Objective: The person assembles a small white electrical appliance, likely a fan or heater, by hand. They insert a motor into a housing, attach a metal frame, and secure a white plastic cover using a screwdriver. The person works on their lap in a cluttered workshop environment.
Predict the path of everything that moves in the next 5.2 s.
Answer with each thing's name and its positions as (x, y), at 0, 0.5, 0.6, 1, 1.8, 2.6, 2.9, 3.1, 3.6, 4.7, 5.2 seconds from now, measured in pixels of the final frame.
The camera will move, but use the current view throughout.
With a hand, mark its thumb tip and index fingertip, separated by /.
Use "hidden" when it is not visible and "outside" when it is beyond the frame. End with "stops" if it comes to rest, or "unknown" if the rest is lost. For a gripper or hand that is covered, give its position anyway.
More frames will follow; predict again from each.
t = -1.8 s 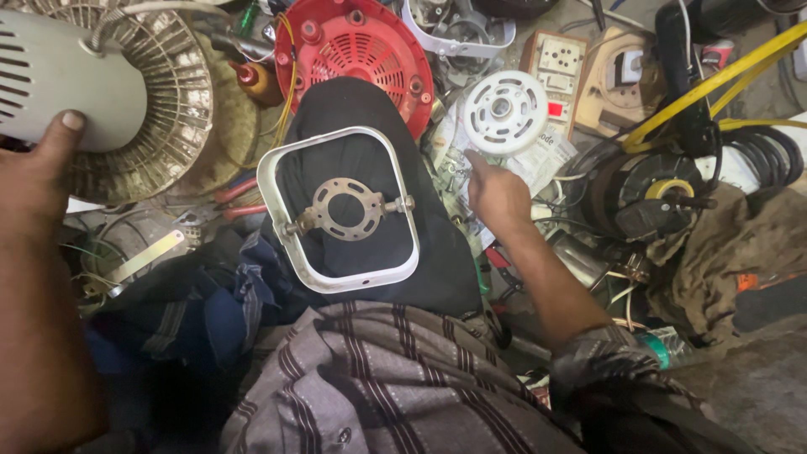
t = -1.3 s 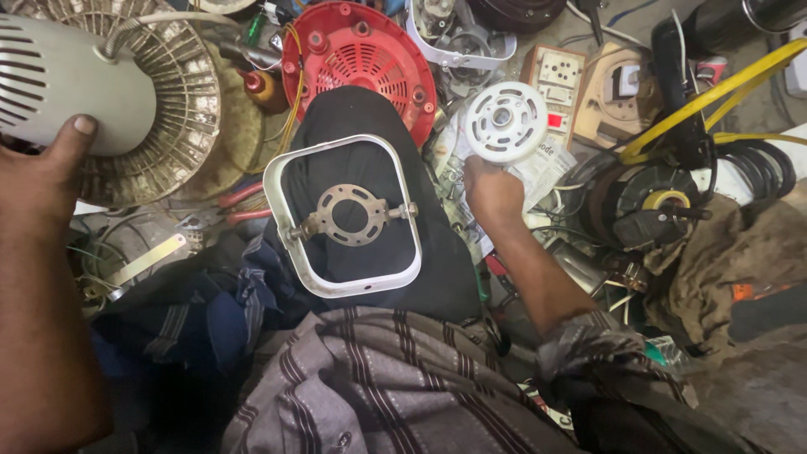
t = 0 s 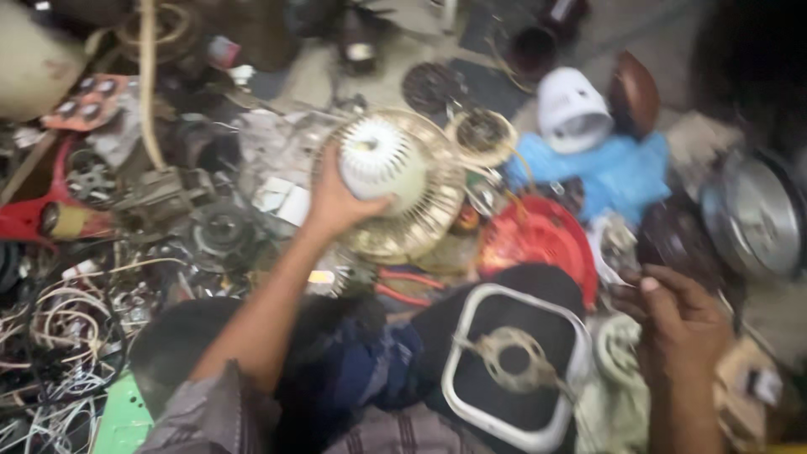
white vented motor housing with motor: (382, 165) (428, 190) (430, 196) (431, 197) (433, 196) (434, 193) (434, 194) (435, 193) (435, 195) (429, 199) (428, 196)
small metal screw: hidden (422, 115) (406, 113) (406, 115) (381, 120) hidden hidden hidden hidden hidden hidden
left hand: (389, 199)/(344, 136) (403, 192)/(367, 120) (401, 194)/(370, 123) (404, 189)/(367, 122) (404, 190)/(371, 123) (409, 185)/(365, 122) (409, 186)/(364, 123) (409, 189)/(364, 122) (414, 190)/(368, 125) (417, 196)/(374, 131) (419, 203)/(372, 136)
right hand: (651, 282)/(648, 268) (430, 119)/(430, 110) (414, 117)/(412, 106) (414, 117)/(412, 108) (401, 133)/(379, 113) (393, 129)/(387, 116) (386, 128)/(379, 115) (403, 131)/(383, 120) (401, 132)/(385, 120) (397, 133)/(384, 120) (405, 141)/(400, 130)

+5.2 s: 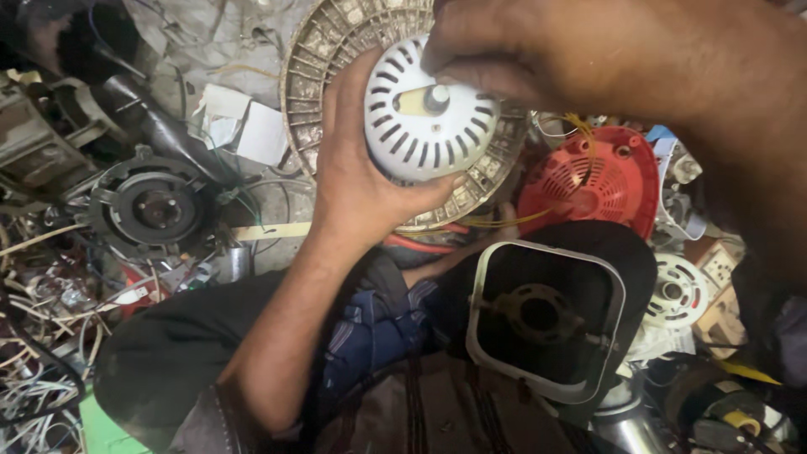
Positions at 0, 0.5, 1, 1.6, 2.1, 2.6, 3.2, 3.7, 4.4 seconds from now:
white vented motor housing with motor: (429, 110) (428, 117) outside outside outside outside outside outside (458, 47)
white metal frame with ring bracket: (543, 320) (543, 320) (554, 317) (518, 324) (504, 310) (497, 297) (496, 292) (512, 312) (523, 274)
left hand: (448, 176)/(369, 53) (461, 181)/(376, 45) (473, 272)/(480, 246) (438, 290)/(432, 260) (429, 289)/(423, 261) (425, 286)/(423, 261) (434, 288)/(431, 263) (450, 285)/(445, 259) (511, 120)/outside
right hand: (450, 86)/(438, 56) (501, 102)/(476, 35) (720, 333)/(723, 317) (575, 337)/(582, 329) (618, 306)/(625, 297) (610, 293)/(616, 289) (594, 289)/(597, 284) (633, 311)/(641, 307) (583, 59)/(589, 25)

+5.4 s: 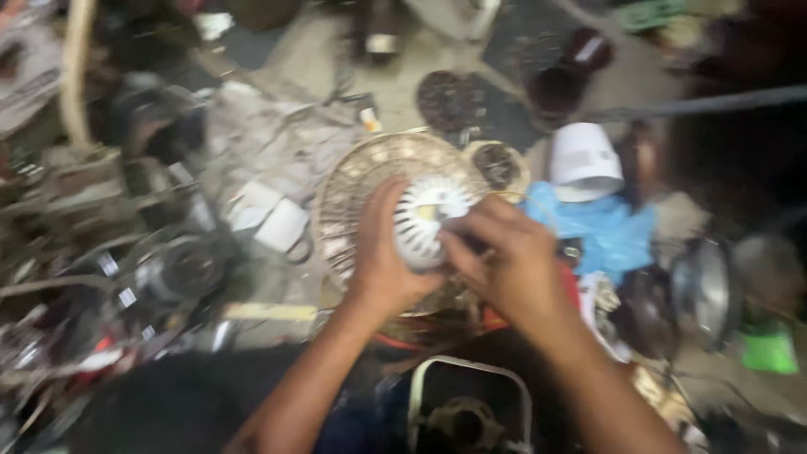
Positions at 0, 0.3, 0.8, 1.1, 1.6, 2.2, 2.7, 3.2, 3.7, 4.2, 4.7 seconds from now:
white vented motor housing with motor: (432, 222) (419, 219) (411, 210) (412, 207) (410, 209) (397, 178) (397, 178) (397, 178) (397, 178) (397, 178) (428, 206)
white metal frame with ring bracket: (470, 414) (470, 414) (470, 414) (470, 414) (470, 414) (470, 414) (425, 369) (414, 369) (433, 368) (455, 402) (455, 402)
green-handled screwdriver: outside outside outside outside outside outside outside outside outside outside (661, 209)
left hand: (441, 264)/(401, 182) (457, 266)/(426, 184) (461, 278)/(431, 190) (464, 273)/(440, 191) (468, 278)/(447, 194) (409, 278)/(372, 216) (388, 344)/(383, 320) (374, 329)/(377, 307) (381, 328)/(381, 314) (402, 295)/(331, 208) (442, 261)/(400, 169)
right hand: (446, 236)/(449, 224) (468, 255)/(467, 235) (476, 266)/(478, 242) (482, 261)/(485, 248) (485, 262)/(493, 246) (579, 324)/(585, 307) (532, 435)/(548, 415) (464, 446)/(466, 414) (516, 429)/(532, 411) (640, 447)/(666, 401) (606, 178)/(741, 113)

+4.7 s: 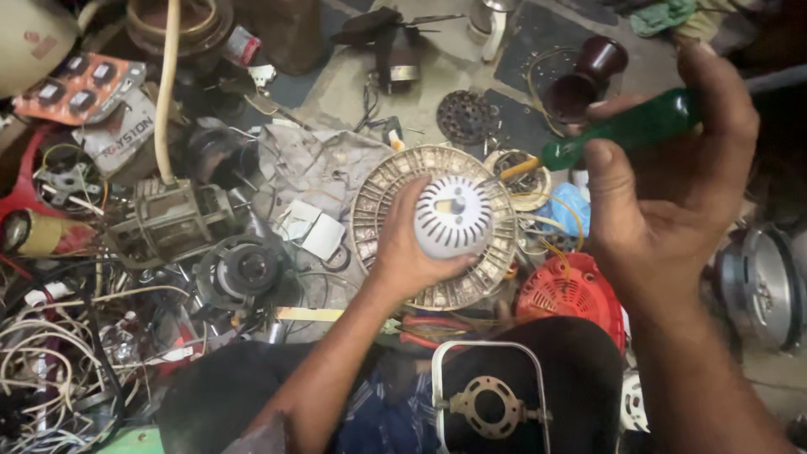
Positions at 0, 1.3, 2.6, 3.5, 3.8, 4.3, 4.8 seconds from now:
white vented motor housing with motor: (453, 217) (463, 214) (465, 211) stops
green-handled screwdriver: (586, 145) (500, 120) (495, 113) (527, 140) (522, 147) (512, 206) (513, 153)
right hand: (590, 156)/(682, 88) (498, 117)/(520, 47) (486, 100)/(512, 7) (533, 137)/(572, 71) (532, 138)/(568, 75) (530, 216)/(526, 166) (505, 158)/(542, 96)

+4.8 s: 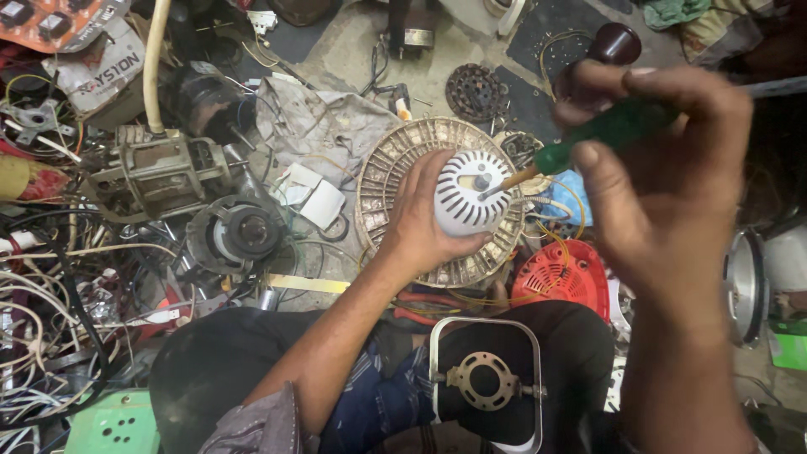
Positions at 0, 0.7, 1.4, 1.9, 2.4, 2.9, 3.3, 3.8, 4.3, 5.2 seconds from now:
green-handled screwdriver: (570, 151) (564, 141) (563, 147) (545, 145) (556, 152) (571, 151) (565, 151) (562, 152) (569, 156) (568, 156)
right hand: (573, 158)/(634, 96) (556, 130)/(613, 66) (545, 131)/(605, 69) (549, 153)/(567, 69) (556, 157)/(588, 85) (542, 149)/(604, 87) (552, 157)/(605, 98) (535, 150)/(597, 94) (543, 133)/(626, 79) (555, 151)/(598, 77)

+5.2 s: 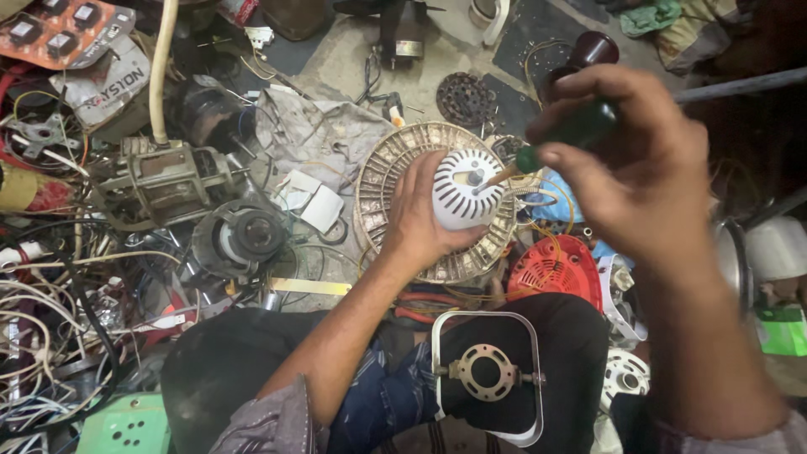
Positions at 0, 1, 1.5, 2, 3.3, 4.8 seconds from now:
white vented motor housing with motor: (468, 189) (463, 194) (421, 167) (452, 236) (475, 343) (448, 168)
green-handled screwdriver: (545, 148) (711, 282) (526, 407) (529, 427) stops
left hand: (481, 228)/(440, 151) (475, 241)/(429, 157) (441, 200)/(376, 140) (380, 243)/(450, 210) (406, 312)/(457, 291) (395, 139)/(391, 145)
right hand: (534, 145)/(566, 78) (707, 261)/(771, 217) (524, 444)/(544, 384) (595, 429)/(612, 396) (562, 348)/(533, 301) (467, 116)/(457, 102)

